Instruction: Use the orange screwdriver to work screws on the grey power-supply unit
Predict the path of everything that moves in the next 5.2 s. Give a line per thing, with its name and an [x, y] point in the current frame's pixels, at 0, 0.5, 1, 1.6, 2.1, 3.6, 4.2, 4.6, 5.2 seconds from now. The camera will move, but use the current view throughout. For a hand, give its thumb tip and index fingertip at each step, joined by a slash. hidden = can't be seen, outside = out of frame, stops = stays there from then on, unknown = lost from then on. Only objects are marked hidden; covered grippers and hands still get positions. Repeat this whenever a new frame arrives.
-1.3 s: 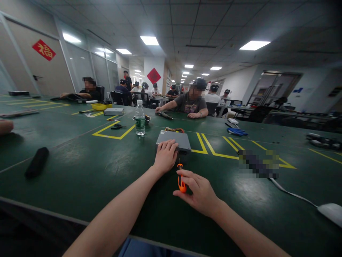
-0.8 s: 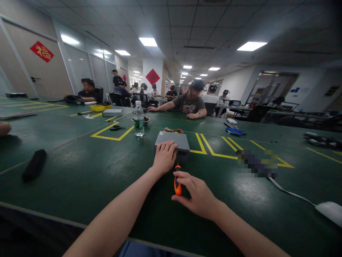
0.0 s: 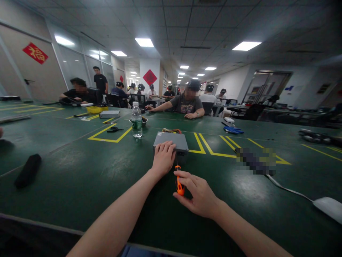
orange and black screwdriver: [179, 178] [179, 178] [177, 179] [178, 177] [181, 175] [193, 175] [191, 177] [191, 177] [188, 178]
right hand: [189, 195]/[190, 185] [187, 199]/[188, 184] [188, 199]/[185, 182] [188, 197]/[187, 183] [189, 194]/[186, 177] [201, 192]/[203, 182] [198, 196]/[203, 183] [197, 199]/[198, 180] [195, 203]/[197, 184]

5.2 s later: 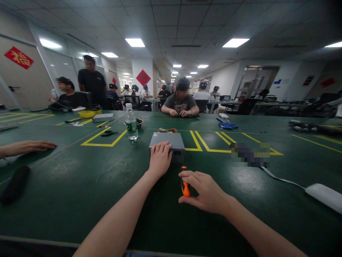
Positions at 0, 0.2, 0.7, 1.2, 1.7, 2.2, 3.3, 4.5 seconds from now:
orange and black screwdriver: [184, 178] [184, 179] [183, 180] [184, 178] [181, 180] [177, 179] stops
right hand: [193, 203]/[194, 184] [194, 203]/[192, 183] [195, 201]/[190, 184] [195, 198]/[190, 182] [192, 199]/[190, 183] [188, 197]/[186, 181] [186, 199]/[179, 185] [184, 199]/[187, 187]

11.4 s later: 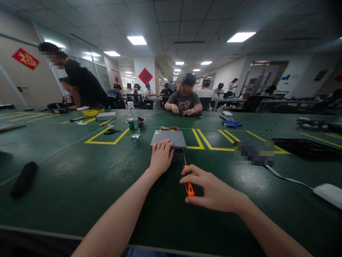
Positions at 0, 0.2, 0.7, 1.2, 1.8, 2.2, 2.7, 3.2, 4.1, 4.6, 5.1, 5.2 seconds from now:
right hand: [200, 202]/[193, 185] [199, 204]/[195, 183] [202, 202]/[194, 183] [204, 200]/[198, 186] [207, 198]/[198, 183] [207, 200]/[199, 179] [205, 199]/[198, 180] [206, 200]/[200, 189] [205, 203]/[197, 187] stops

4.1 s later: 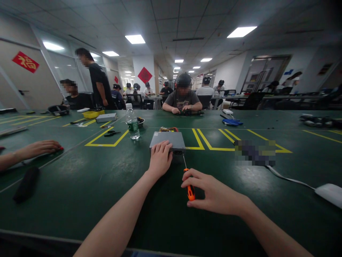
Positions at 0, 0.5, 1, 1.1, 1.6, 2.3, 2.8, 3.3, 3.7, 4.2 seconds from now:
right hand: [203, 207]/[195, 190] [201, 210]/[195, 192] [203, 209]/[196, 193] [202, 209]/[195, 192] [202, 208]/[196, 193] [202, 208]/[195, 196] [200, 199]/[192, 184] [200, 199]/[192, 183] [199, 200]/[196, 183] [201, 206]/[191, 187]

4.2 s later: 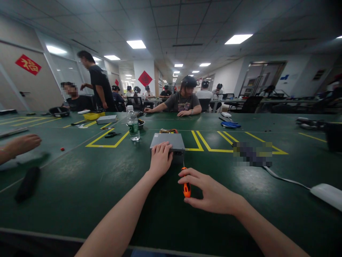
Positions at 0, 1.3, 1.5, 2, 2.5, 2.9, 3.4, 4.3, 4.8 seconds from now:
orange and black screwdriver: [185, 179] [181, 181] [180, 182] [180, 182] [175, 183] [175, 183] [175, 181] stops
right hand: [200, 203]/[191, 185] [192, 202]/[189, 189] [192, 203]/[186, 189] [190, 205]/[190, 189] [188, 204]/[186, 193] [188, 202]/[185, 190] [187, 200]/[184, 188] [185, 199]/[177, 188] [185, 200]/[178, 187]

